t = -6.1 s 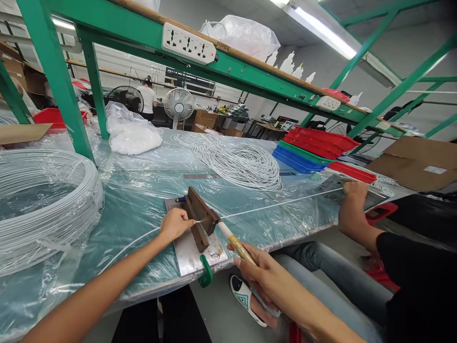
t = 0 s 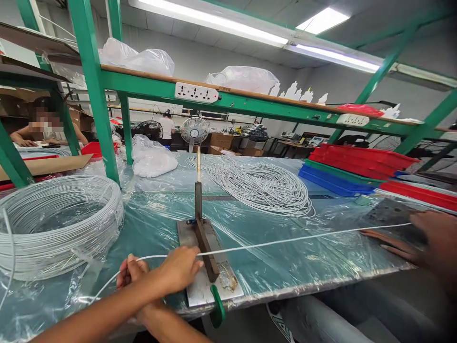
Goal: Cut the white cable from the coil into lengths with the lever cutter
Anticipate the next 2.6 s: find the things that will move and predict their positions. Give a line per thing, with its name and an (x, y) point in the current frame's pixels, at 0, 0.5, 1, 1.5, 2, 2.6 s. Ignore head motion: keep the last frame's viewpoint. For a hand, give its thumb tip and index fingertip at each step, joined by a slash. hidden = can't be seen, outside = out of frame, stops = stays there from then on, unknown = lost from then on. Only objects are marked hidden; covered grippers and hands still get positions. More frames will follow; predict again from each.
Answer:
cutter lever with blade and wooden handle: (199, 177) (199, 177) (213, 195) (238, 226) (241, 262) (241, 266)
left hand: (199, 257)/(199, 257) (199, 248)/(197, 260) stops
right hand: (132, 255)/(122, 274) (205, 169)/(202, 172) unknown

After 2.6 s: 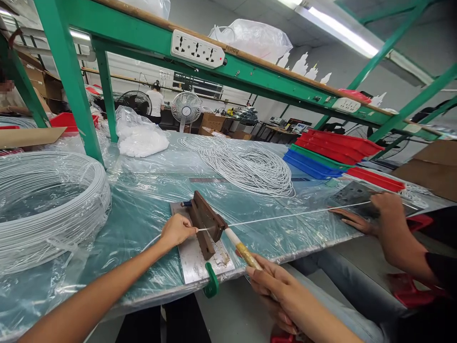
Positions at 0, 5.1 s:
white cable: (201, 230) (190, 238)
cutter lever with blade and wooden handle: (241, 248) (197, 156)
right hand: (243, 268)/(243, 265) (146, 241)/(125, 254)

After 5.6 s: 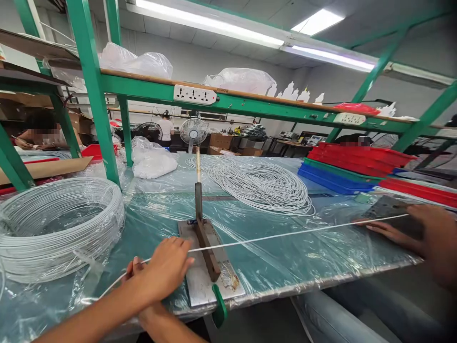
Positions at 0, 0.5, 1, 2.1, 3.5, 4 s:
white cable: (196, 250) (208, 248) (206, 251) (204, 248) (170, 275) (165, 270)
cutter lever with blade and wooden handle: (199, 177) (199, 177) (199, 177) (241, 258) (213, 179) (198, 176)
left hand: (191, 257)/(192, 251) (205, 248)/(201, 261) (202, 249)/(199, 258) (200, 247)/(197, 256) (193, 265)/(191, 274) (181, 252)/(178, 263)
right hand: (139, 250)/(124, 271) (190, 210)/(184, 216) (201, 150)/(195, 161) (235, 273)/(244, 271) (227, 151)/(215, 163) (195, 171)/(198, 166)

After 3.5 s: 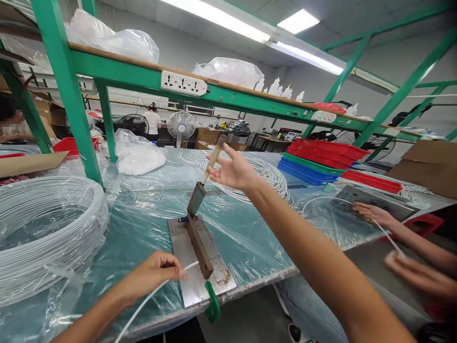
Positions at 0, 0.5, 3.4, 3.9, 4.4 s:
white cable: (163, 284) (156, 280) (182, 261) (176, 254) (200, 248)
cutter lever with blade and wooden handle: (206, 175) (189, 172) stops
left hand: (188, 270)/(185, 279) (174, 258)/(171, 269) unknown
right hand: (220, 145)/(207, 159) (185, 167)/(188, 161) (140, 265)/(114, 277) (99, 262)/(82, 292) (167, 227)/(159, 234)

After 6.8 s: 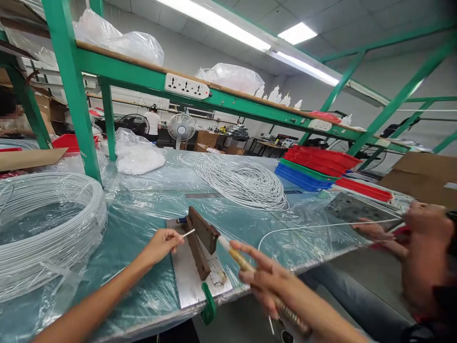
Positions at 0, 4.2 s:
white cable: (179, 238) (172, 256)
cutter lever with blade and wooden handle: (235, 254) (193, 176)
right hand: (240, 268)/(231, 247) (118, 262)/(86, 293)

